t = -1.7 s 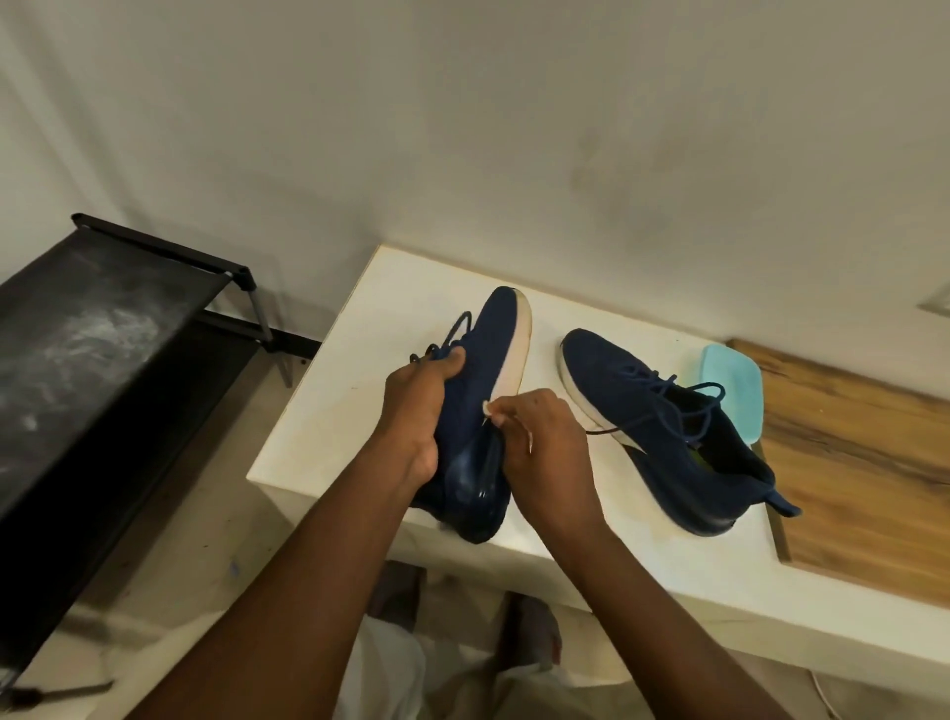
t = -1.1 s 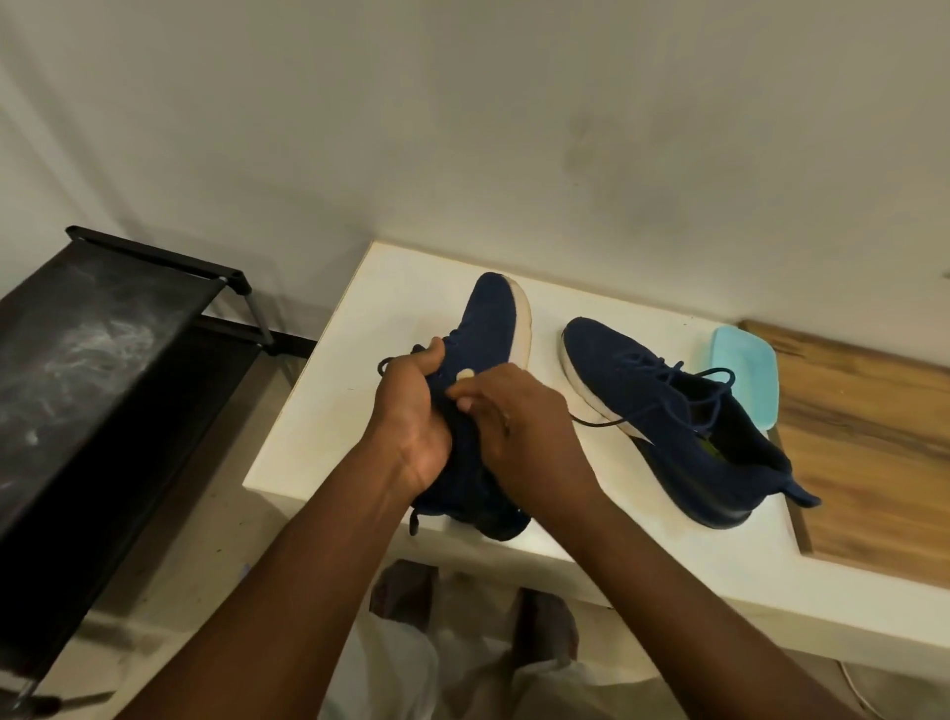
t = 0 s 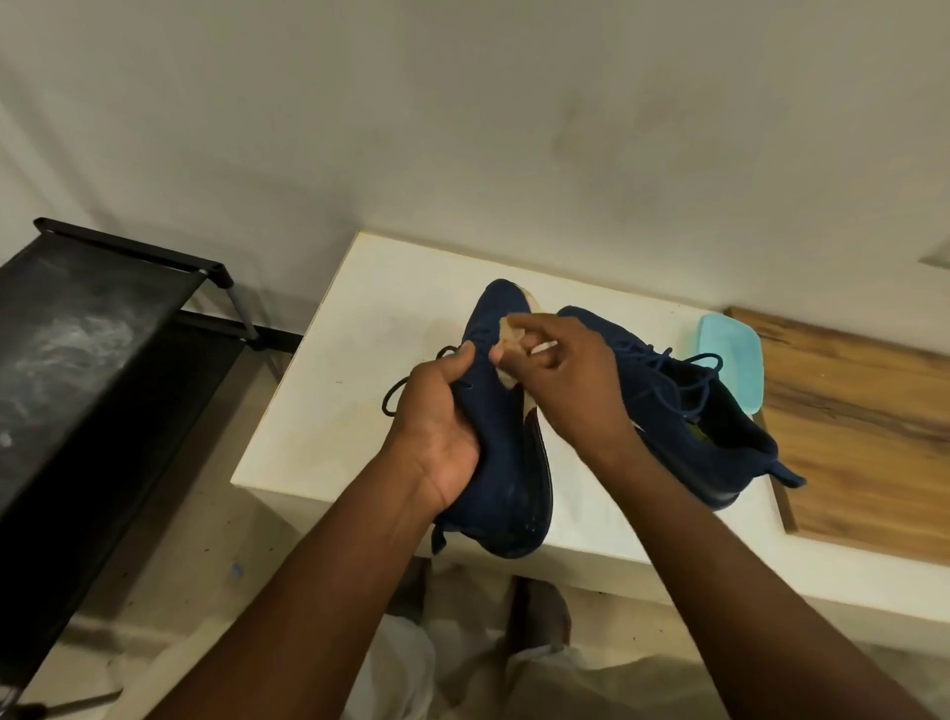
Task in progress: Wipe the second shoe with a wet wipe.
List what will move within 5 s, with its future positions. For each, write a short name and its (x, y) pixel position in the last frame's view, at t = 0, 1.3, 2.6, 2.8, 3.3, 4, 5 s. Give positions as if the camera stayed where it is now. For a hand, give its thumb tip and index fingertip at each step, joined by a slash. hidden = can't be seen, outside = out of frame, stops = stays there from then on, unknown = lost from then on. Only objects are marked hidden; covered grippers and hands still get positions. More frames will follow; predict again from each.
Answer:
navy blue sneaker: (497, 419) (485, 412) (476, 424) (477, 423) (448, 375) (430, 396) (434, 399)
stained wet wipe: (509, 344) (495, 348) (519, 342) (513, 354) (492, 365) (509, 367) (468, 357)
left hand: (478, 346)/(514, 348) (443, 319)/(485, 340) (482, 359)/(484, 355) (488, 356)/(482, 357) (475, 354)/(490, 366) (486, 399)/(484, 387) (423, 356)/(443, 354)
right hand: (500, 345)/(502, 321) (499, 342)/(491, 345) (526, 348)/(522, 336) (517, 360)/(510, 349) (500, 376)/(491, 363) (519, 376)/(509, 363) (486, 373)/(464, 350)

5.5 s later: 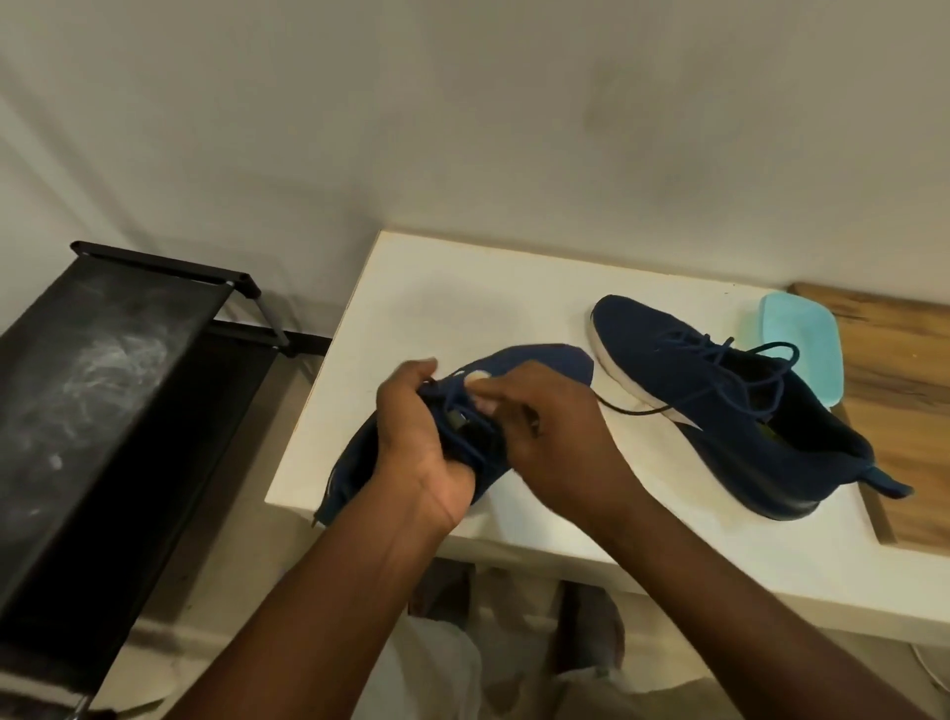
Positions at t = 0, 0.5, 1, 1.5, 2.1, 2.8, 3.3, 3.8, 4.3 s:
navy blue sneaker: (453, 425) (461, 394) (475, 393) (467, 394) (461, 392) (468, 389) (468, 390) (473, 394) (454, 392)
stained wet wipe: (478, 383) (526, 356) (513, 357) (507, 361) (517, 341) (516, 349) (465, 399) (517, 347) hidden
left hand: (451, 361)/(487, 367) (517, 414)/(529, 402) (467, 380)/(492, 369) (477, 388)/(505, 379) (437, 355)/(483, 366) (437, 354)/(487, 359) (442, 356)/(496, 357) (451, 352)/(504, 361) (483, 393)/(504, 378)
right hand: (498, 404)/(468, 394) (543, 355)/(528, 328) (519, 375)/(499, 386) (516, 375)/(511, 336) (530, 344)/(510, 333) (529, 342)/(510, 336) (477, 400)/(450, 400) (529, 345)/(511, 351) (498, 389)/(451, 366)

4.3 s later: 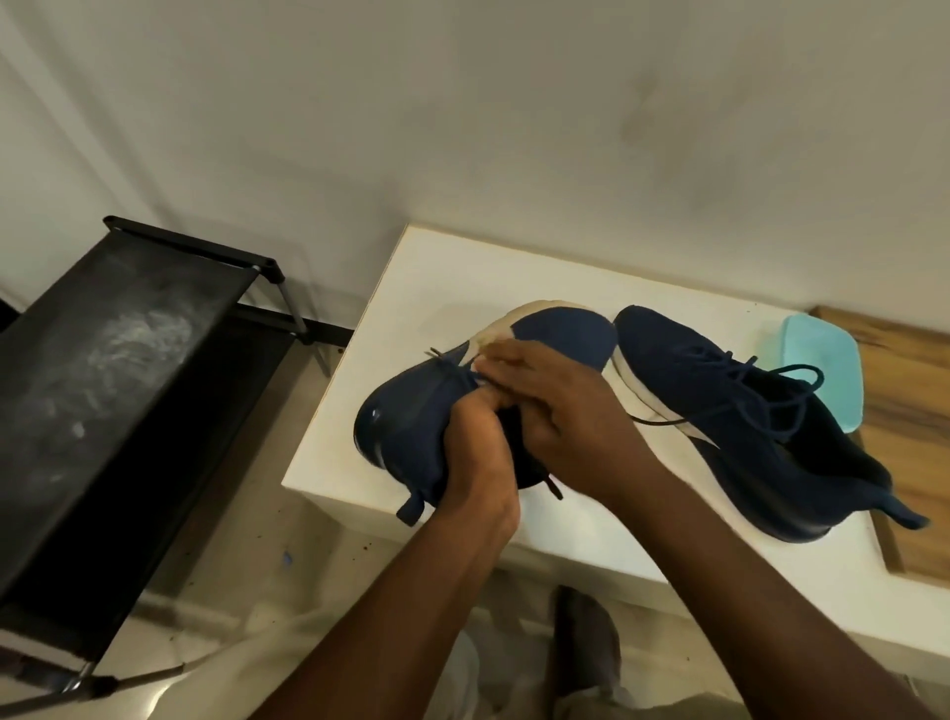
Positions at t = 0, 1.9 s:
navy blue sneaker: (475, 390) (506, 399)
left hand: (504, 394)/(526, 381) (547, 418)/(554, 425)
right hand: (524, 391)/(477, 365) (577, 265)/(583, 277)

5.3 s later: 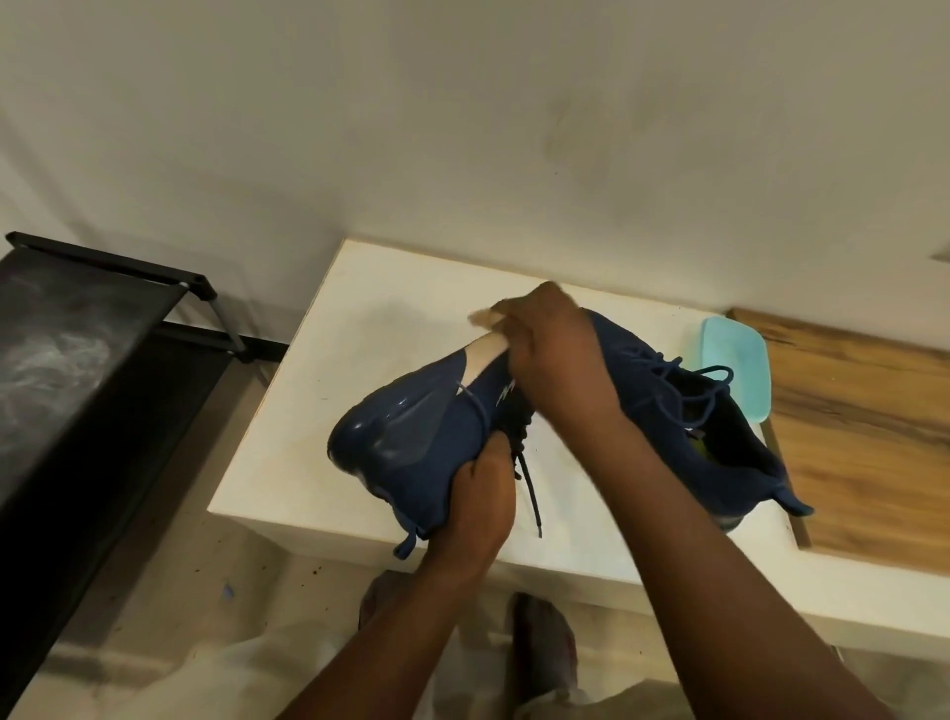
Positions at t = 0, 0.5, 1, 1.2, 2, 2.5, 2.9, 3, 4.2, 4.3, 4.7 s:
navy blue sneaker: hidden (458, 427) (449, 417) (449, 420) (431, 397) (435, 396) (426, 395) (428, 395) (401, 384) (402, 384) (412, 388)
stained wet wipe: (485, 318) (504, 319) (490, 318) (535, 315) (490, 344) (525, 348) (480, 357) (532, 350) (446, 347) (455, 345) (454, 351)
right hand: (515, 326)/(491, 316) (530, 320)/(511, 311) (529, 331)/(502, 318) (562, 335)/(546, 349) (522, 365)/(501, 344) (553, 354)/(535, 348) (503, 367)/(488, 357) (557, 355)/(536, 356) (450, 371)/(435, 359) (476, 351)/(461, 336) (471, 362)/(456, 349)

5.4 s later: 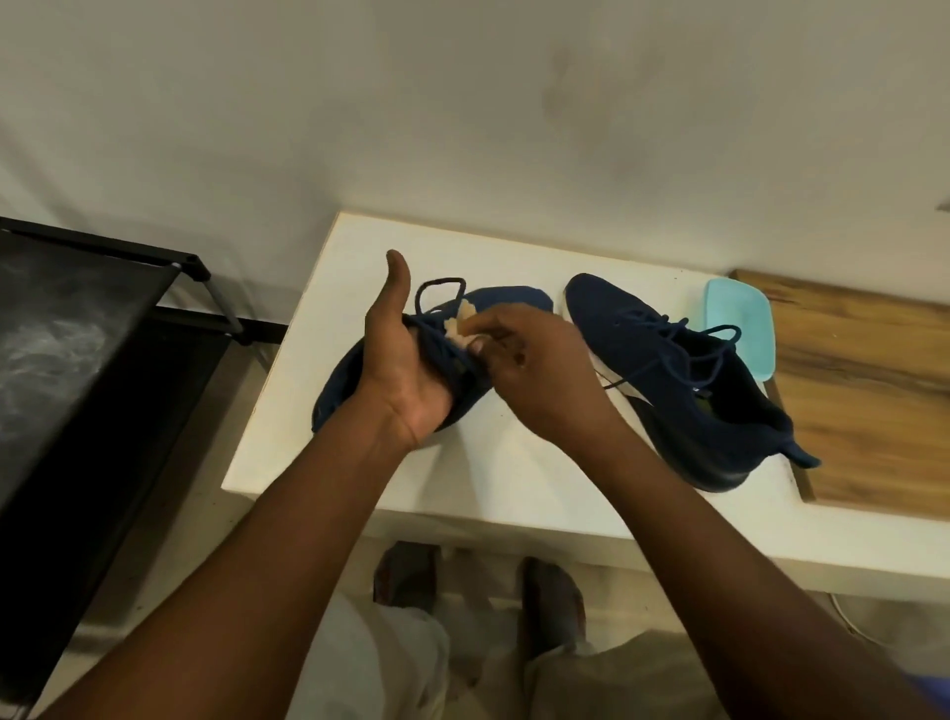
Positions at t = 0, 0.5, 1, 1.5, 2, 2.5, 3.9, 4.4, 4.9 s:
navy blue sneaker: (430, 359) (423, 357) (415, 348) (408, 353) (426, 350) (430, 348) (437, 349) (450, 350) (485, 339)
stained wet wipe: (463, 325) (458, 348) (392, 397) (446, 377) (446, 311) (417, 357) (449, 428) (488, 414) (587, 361)
left hand: (411, 252)/(495, 300) (444, 313)/(457, 319) (365, 300)/(403, 312) (368, 300)/(400, 316) (399, 314)/(422, 314) (387, 308)/(421, 318) (384, 309)/(426, 317) (440, 317)/(470, 350) (466, 233)/(545, 284)
right hand: (483, 338)/(463, 326) (463, 366)/(452, 354) (420, 421)/(392, 412) (421, 441)/(419, 387) (423, 348)/(425, 288) (391, 428)/(364, 378) (447, 485)/(459, 386) (468, 474)/(493, 373) (541, 464)/(597, 335)

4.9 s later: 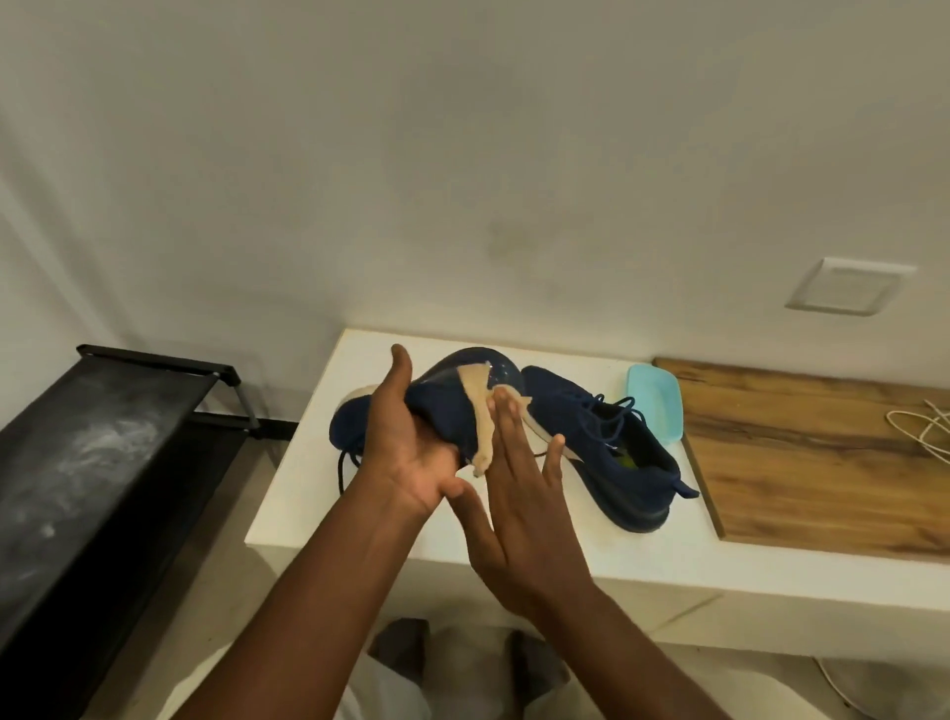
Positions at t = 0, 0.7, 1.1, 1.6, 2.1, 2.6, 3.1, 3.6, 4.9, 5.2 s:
navy blue sneaker: (433, 407) (478, 410) (470, 420) (470, 423) (450, 419) (411, 418) (434, 441) (427, 449) (432, 458) (438, 459)
stained wet wipe: (484, 411) (538, 362) (496, 384) (512, 386) (495, 409) (468, 432) (508, 428) (492, 413) (475, 403) (535, 433)
left hand: (417, 345)/(472, 372) (419, 341)/(487, 359) (431, 339)/(483, 350) (433, 331)/(476, 340) (425, 326)/(455, 350) (378, 349)/(416, 383) (412, 391)/(419, 406) (424, 436)/(421, 417) (467, 478)/(465, 460) (462, 476)/(458, 460)
right hand: (458, 472)/(491, 397) (496, 391)/(507, 356) (461, 433)/(504, 357) (485, 417)/(509, 357) (449, 444)/(458, 399) (413, 474)/(429, 438) (467, 450)/(474, 437) (464, 447)/(485, 405) (479, 436)/(464, 404) (543, 431)/(536, 420)

